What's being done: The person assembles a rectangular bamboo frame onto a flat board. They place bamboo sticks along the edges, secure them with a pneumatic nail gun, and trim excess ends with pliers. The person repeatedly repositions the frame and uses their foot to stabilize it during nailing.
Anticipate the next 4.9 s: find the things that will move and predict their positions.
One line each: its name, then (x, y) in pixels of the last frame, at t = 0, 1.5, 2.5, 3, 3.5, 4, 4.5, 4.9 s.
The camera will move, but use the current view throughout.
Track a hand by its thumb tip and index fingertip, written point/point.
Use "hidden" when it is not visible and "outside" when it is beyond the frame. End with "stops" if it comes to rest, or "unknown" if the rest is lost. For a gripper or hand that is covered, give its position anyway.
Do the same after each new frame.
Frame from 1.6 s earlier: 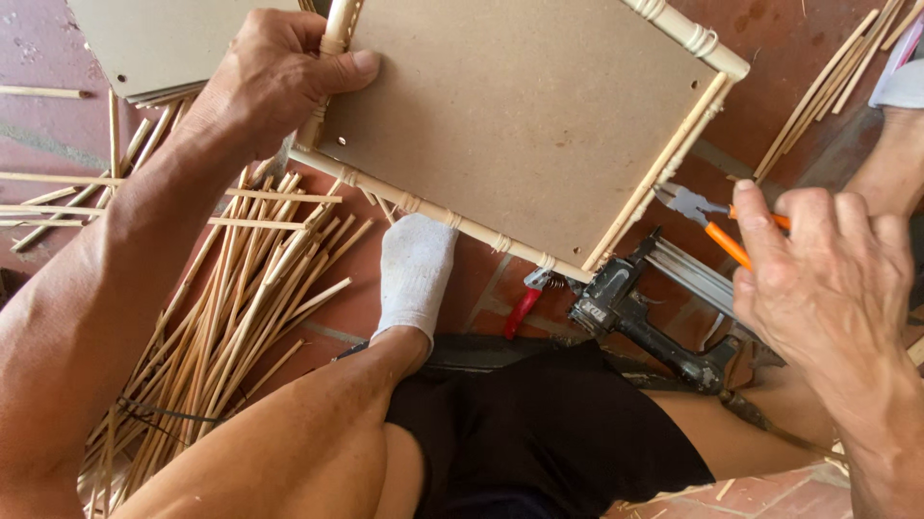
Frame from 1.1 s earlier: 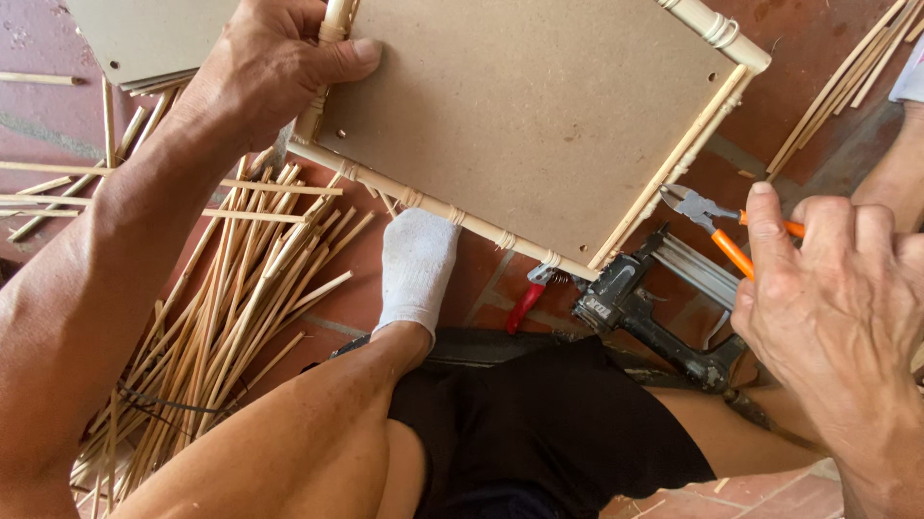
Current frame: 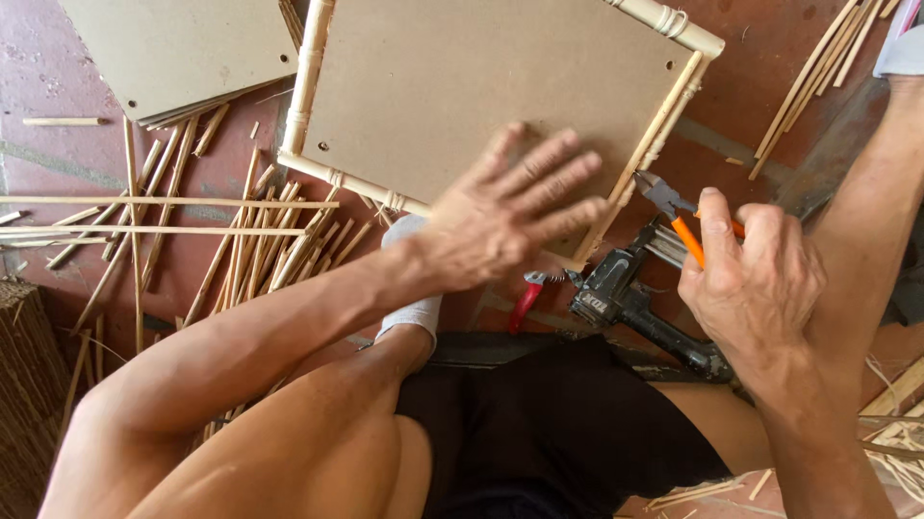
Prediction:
bamboo frame with board base: (488, 98) (488, 98) (505, 96) (508, 91) (523, 68) (514, 76) (520, 80) (511, 103)
orange-handled pliers: (683, 216) (588, 306) (639, 203) (664, 154) stops
left hand: (542, 258)/(598, 187) (541, 243)/(577, 205) (521, 234)/(557, 212) (344, 62)/(342, 37) outside outside outside outside
right hand: (717, 239)/(713, 202) (588, 308)/(611, 260) (602, 203)/(654, 165) (560, 216)/(619, 183) (489, 278)/(495, 245) outside outside outside

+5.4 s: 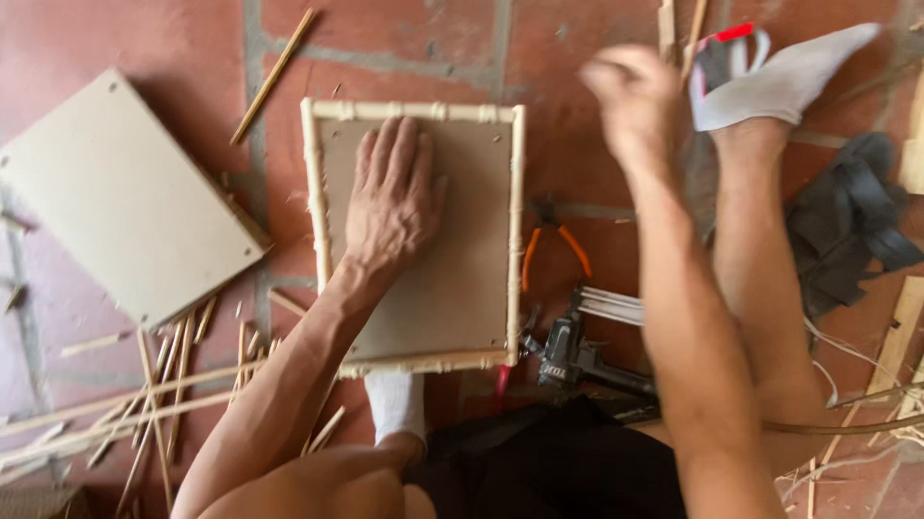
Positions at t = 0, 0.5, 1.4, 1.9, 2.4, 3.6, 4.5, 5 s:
black pneumatic nail gun: (589, 358) (589, 358) (589, 358) (589, 358) (589, 358) (544, 212) (505, 201) (473, 194)
short bamboo strip: hidden (573, 48) (428, 106) (419, 109) (419, 107) (422, 100) stops
left hand: (440, 177)/(422, 131) (440, 154)/(417, 113) (446, 160)/(421, 97) (450, 160)/(432, 102) (452, 156)/(440, 101) (470, 153)/(446, 91) (451, 150)/(438, 88) (434, 142)/(399, 79)
right hand: (579, 81)/(582, 79) (590, 119)/(590, 115) (529, 93)/(531, 87) (510, 104)/(521, 105) (519, 87)/(528, 84) (562, 231)/(578, 191) (526, 214)/(537, 178) (500, 217)/(510, 171)

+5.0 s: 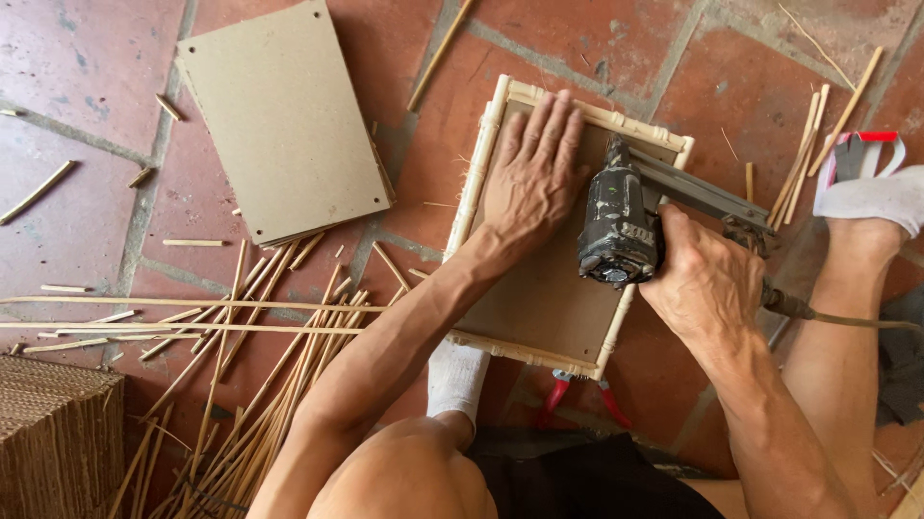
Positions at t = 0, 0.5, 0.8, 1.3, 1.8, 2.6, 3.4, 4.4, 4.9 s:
bamboo frame with board base: (556, 231) (554, 229) (552, 230) (549, 228) (547, 226) (560, 222) (599, 243) (583, 283) (523, 217)
black pneumatic nail gun: (653, 225) (643, 205) (619, 214) (602, 187) (562, 175) (665, 446) (646, 429) (644, 419) (644, 419)
short bamboo strip: (592, 124) (593, 124) (591, 118) (594, 119) (594, 120) (595, 113) (661, 151) (664, 252) (650, 220)
left hand: (591, 166)/(585, 101) (563, 161)/(571, 105) (531, 129)/(531, 68) (533, 76)/(525, 92) (530, 71)/(531, 81) (464, 230)/(455, 211) (464, 256)/(468, 202) (449, 246)/(469, 183) (507, 147)/(518, 123)
right hand: (637, 253)/(664, 214) (630, 239)/(663, 211) (617, 253)/(638, 206) (603, 222)/(636, 187) (575, 215)/(598, 174) (646, 450)/(683, 393) outside/(901, 158) (618, 424)/(636, 378) (630, 379)/(662, 352)

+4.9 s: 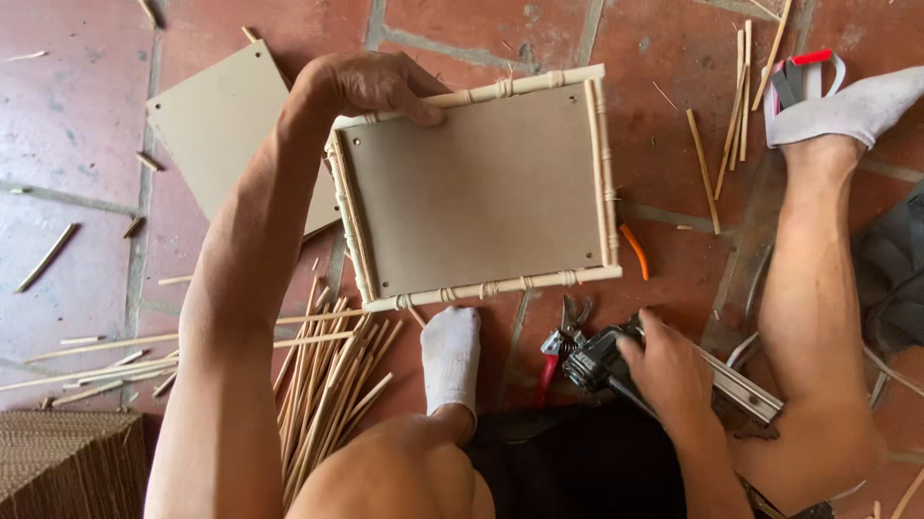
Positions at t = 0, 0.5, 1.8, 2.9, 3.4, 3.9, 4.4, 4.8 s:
bamboo frame with board base: (474, 193) (472, 177) (472, 177) (472, 177) (472, 177) (467, 178) (448, 161) (448, 161)
orange-handled pliers: (630, 239) (639, 242) (628, 228) (646, 202) (625, 180) stops
black pneumatic nail gun: (621, 368) (621, 368) (621, 368) (621, 368) (621, 368) (630, 373) (732, 354) (628, 334)
short bamboo strip: (596, 173) (588, 165) (588, 165) (588, 165) (588, 165) (584, 171) (559, 132) (559, 132)
left hand: (438, 127)/(449, 106) (522, 192)/(531, 107) (563, 277)/(594, 238) (570, 278)/(596, 237) (550, 264)/(595, 233) (416, 92)/(398, 87) (453, 210)/(456, 202) (552, 308)/(572, 265)
right hand: (618, 337)/(645, 305) (630, 264)/(645, 241) (644, 250)/(623, 240) (666, 228)/(647, 212) (628, 201)/(646, 159) (607, 415)/(628, 368) (719, 386)/(719, 366) (682, 363)/(629, 344)

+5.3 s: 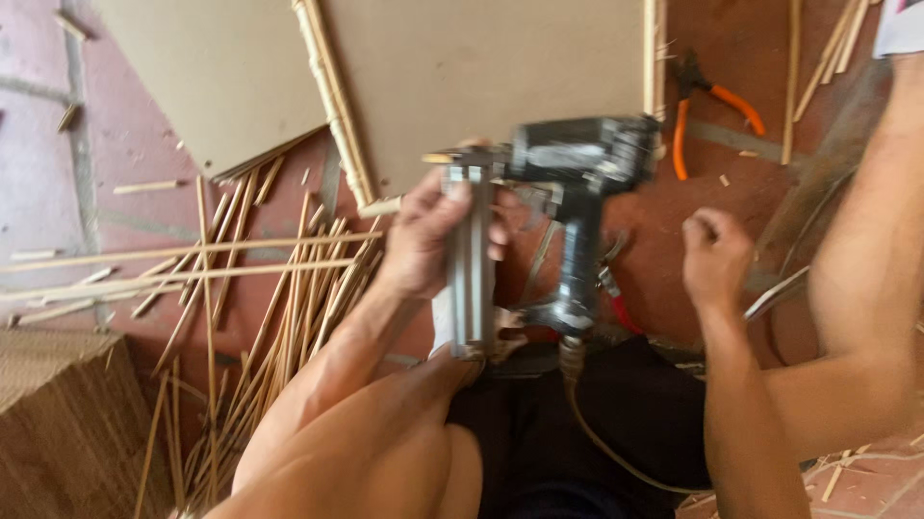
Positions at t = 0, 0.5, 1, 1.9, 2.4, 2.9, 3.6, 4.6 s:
black pneumatic nail gun: (556, 195) (549, 231) (501, 164) (540, 254) (515, 195) (573, 100) (567, 116) (576, 122)
red-handled pruning shears: (614, 288) (693, 295) (818, 306) (639, 321) (575, 269) (657, 71) (520, 263) (468, 316)
left hand: (462, 189)/(487, 159) (495, 175)/(530, 123) (440, 150)/(491, 102) (491, 214)/(576, 187) (436, 168)/(518, 135) (488, 171)/(542, 137) (507, 190)/(530, 136) (542, 210)/(552, 152)
right hand: (690, 228)/(695, 220) (671, 263)/(689, 249) (885, 276)/(810, 285) (697, 285)/(763, 254) (631, 245)/(671, 208) (673, 118)/(671, 43) (598, 279)/(581, 267) (598, 283)/(620, 250)

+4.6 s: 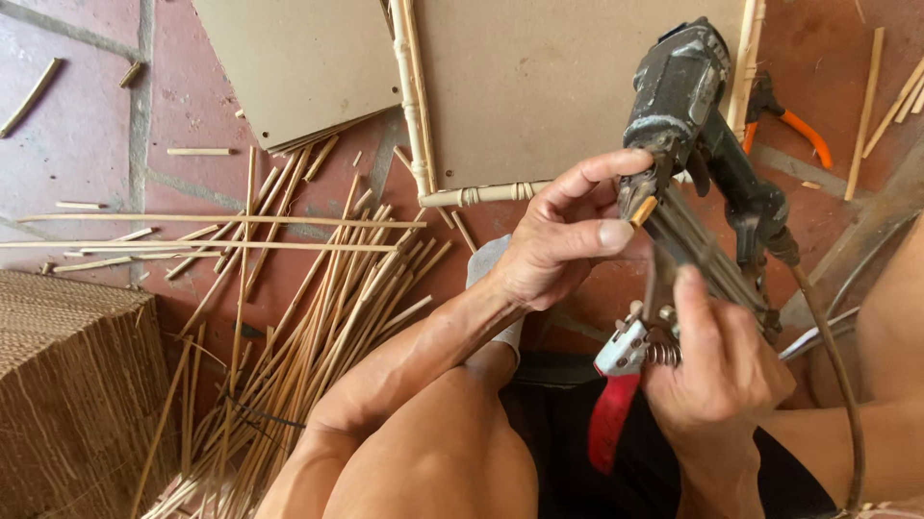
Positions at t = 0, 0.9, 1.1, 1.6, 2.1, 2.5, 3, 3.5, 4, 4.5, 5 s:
black pneumatic nail gun: (700, 144) (683, 133) (678, 128) (672, 127) (672, 125) (672, 133) (664, 128) (660, 126) (662, 130) (662, 137) (669, 131)
red-handled pruning shears: (628, 349) (624, 332) (621, 326) (622, 327) (611, 320) (611, 319) (594, 302) (593, 320) (593, 323) (592, 320) (593, 316)
left hand: (617, 229)/(634, 170) (597, 240)/(612, 178) (591, 234)/(608, 175) (581, 238)/(599, 178) (584, 254)/(592, 177) (592, 250)/(590, 190) (596, 243)/(578, 193) (578, 263)/(576, 183) (577, 268)/(576, 190) (583, 260)/(578, 193) (601, 241)/(584, 197)
right hand: (661, 311)/(695, 281) (654, 269)/(638, 236) (650, 263)/(634, 231) (656, 262)/(625, 225) (633, 263)/(619, 215) (619, 263)/(628, 214) (609, 261)/(628, 213) (611, 268)/(602, 221) (605, 276)/(601, 227) (612, 273)/(606, 224) (616, 261)/(631, 216)

